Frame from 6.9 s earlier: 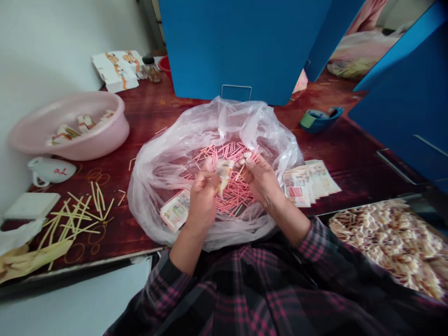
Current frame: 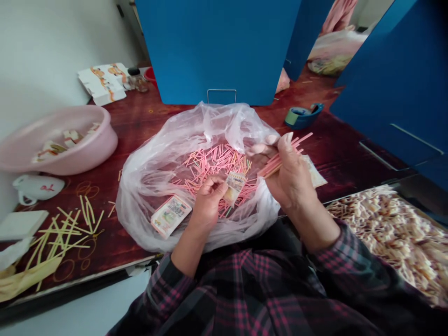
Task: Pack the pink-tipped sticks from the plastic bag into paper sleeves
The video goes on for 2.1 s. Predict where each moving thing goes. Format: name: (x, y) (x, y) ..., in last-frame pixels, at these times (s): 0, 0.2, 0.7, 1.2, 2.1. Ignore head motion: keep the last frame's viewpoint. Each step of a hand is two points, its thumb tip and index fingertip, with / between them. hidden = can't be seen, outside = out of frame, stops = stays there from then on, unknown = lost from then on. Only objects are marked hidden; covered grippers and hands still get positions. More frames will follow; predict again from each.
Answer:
single printed paper sleeve: (234, 188) (238, 188) (239, 189) (238, 187) (221, 181)
small bunch of pink sticks: (283, 156) (274, 156) (267, 162) (265, 166) hidden
left hand: (229, 182)/(224, 185) (234, 184)/(226, 186) (236, 184)/(228, 186) (235, 182)/(228, 186) (217, 177)/(211, 181)
right hand: (289, 127)/(261, 142) (277, 130)/(253, 140) (264, 144)/(247, 152) (260, 150)/(241, 157) (228, 162)/(224, 159)

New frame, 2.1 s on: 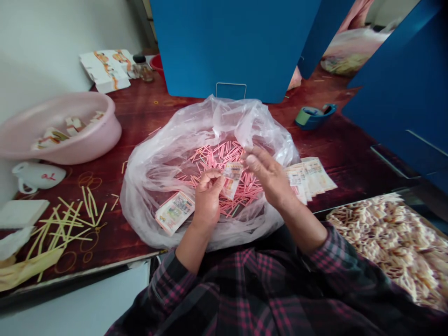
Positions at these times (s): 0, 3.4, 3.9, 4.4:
pile of printed paper sleeves: (309, 179) (318, 174) (331, 165) (335, 177)
left hand: (227, 176)/(220, 179) (305, 192)/(309, 169) (331, 184)/(320, 166) (311, 185)/(314, 175)
right hand: (242, 161)/(235, 157) (310, 187)/(307, 160) (320, 180)/(330, 156) (348, 167)/(327, 171)

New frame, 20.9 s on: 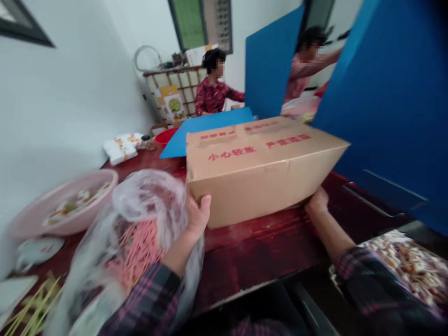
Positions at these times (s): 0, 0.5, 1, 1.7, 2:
clear plastic bag of pink sticks: (133, 247) (133, 247) (135, 268) (82, 290) (62, 301)
cardboard box with red lettering: (260, 170) (223, 194) stops
left hand: (208, 191)/(197, 178) (135, 258)/(138, 247) (191, 276)/(193, 262) (98, 307)/(118, 282) (76, 311)/(103, 292)

